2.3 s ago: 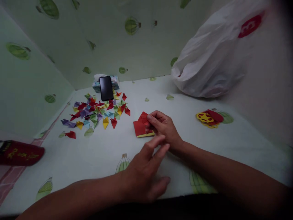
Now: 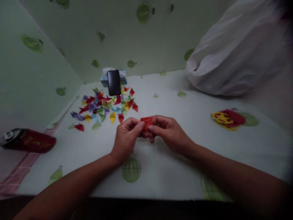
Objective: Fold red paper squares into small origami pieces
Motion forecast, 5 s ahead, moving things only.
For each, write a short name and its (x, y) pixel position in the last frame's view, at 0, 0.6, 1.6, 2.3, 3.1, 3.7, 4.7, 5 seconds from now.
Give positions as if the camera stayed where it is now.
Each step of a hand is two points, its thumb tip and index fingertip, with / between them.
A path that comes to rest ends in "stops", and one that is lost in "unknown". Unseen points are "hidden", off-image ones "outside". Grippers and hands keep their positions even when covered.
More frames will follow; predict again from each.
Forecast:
left hand: (146, 121)/(143, 127) (147, 122)/(145, 128) (154, 128)/(150, 132) (149, 124)/(147, 129) (146, 122)/(144, 123) (149, 124)/(147, 127) (147, 125)/(147, 128) (147, 124)/(146, 128)
right hand: (146, 127)/(151, 131) (147, 128)/(154, 132) (150, 122)/(153, 130) (147, 124)/(151, 130) (153, 114)/(151, 124) (148, 125)/(149, 124) (151, 126)/(149, 127) (151, 123)/(151, 126)

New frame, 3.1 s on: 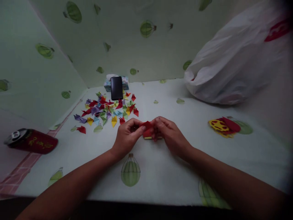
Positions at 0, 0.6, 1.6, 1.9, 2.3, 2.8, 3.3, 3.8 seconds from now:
left hand: (146, 126)/(144, 128) (149, 129)/(147, 131) (148, 129)/(147, 132) (147, 128)/(147, 133) (148, 128)/(147, 133) (148, 130)/(148, 132) (148, 132)/(149, 133) (146, 127)/(146, 132)
right hand: (153, 119)/(152, 128) (148, 129)/(150, 129) (151, 130)/(149, 132) (151, 128)/(151, 131) (150, 132)/(147, 132) (150, 131)/(148, 133) (151, 131)/(151, 133) (150, 128)/(150, 133)

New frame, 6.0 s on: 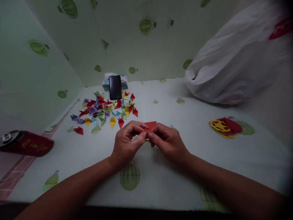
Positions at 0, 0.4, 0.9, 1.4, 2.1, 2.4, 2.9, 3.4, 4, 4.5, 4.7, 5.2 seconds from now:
left hand: (146, 132)/(145, 135) (147, 132)/(146, 135) (149, 132)/(148, 127) (147, 131)/(146, 129) (146, 132)/(146, 130) (145, 132)/(146, 132) (144, 132)/(146, 133) (143, 134)/(148, 136) (145, 130)/(145, 129) (147, 130)/(141, 127) (148, 131)/(143, 128) (152, 134)/(147, 132)
right hand: (148, 134)/(151, 141) (148, 132)/(150, 139) (150, 128)/(153, 136) (149, 133)/(152, 134) (151, 130)/(153, 134) (150, 131)/(151, 134) (150, 131)/(151, 134) (149, 130)/(153, 136) (150, 128)/(155, 134) (150, 129)/(154, 135) stops

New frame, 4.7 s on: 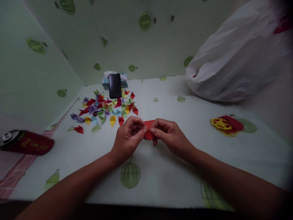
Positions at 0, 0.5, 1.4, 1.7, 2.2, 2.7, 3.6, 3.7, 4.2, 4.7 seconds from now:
left hand: (148, 129)/(143, 126) (152, 132)/(147, 130) (148, 126)/(147, 134) (149, 127)/(146, 134) (149, 127)/(146, 134) (150, 131)/(150, 131) (149, 128)/(144, 129) (149, 128)/(144, 130) (147, 126)/(142, 128) (146, 125)/(140, 121)
right hand: (149, 130)/(153, 135) (150, 128)/(153, 134) (149, 128)/(155, 134) (149, 129)/(155, 135) (147, 131)/(155, 137) (152, 123)/(156, 129) (149, 127)/(154, 133) (149, 127)/(154, 133) (148, 130)/(152, 134) (149, 131)/(154, 133)

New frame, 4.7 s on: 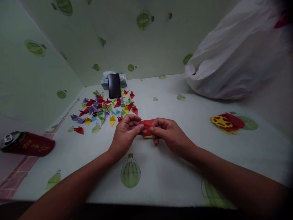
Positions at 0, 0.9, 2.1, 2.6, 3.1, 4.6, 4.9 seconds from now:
left hand: (145, 125)/(139, 120) (147, 127)/(140, 121) (149, 127)/(145, 132) (145, 124)/(143, 129) (147, 126)/(143, 129) (150, 130)/(146, 135) (150, 128)/(144, 126)

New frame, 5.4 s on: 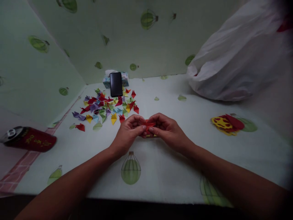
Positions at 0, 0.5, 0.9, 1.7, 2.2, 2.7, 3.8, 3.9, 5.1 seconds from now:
left hand: (148, 126)/(145, 123) (148, 125)/(146, 123) (151, 128)/(150, 125) (148, 125)/(146, 125) (149, 124)/(146, 127) (150, 125)/(145, 126) (147, 122)/(144, 128) (147, 123)/(144, 128) (151, 125)/(148, 131)

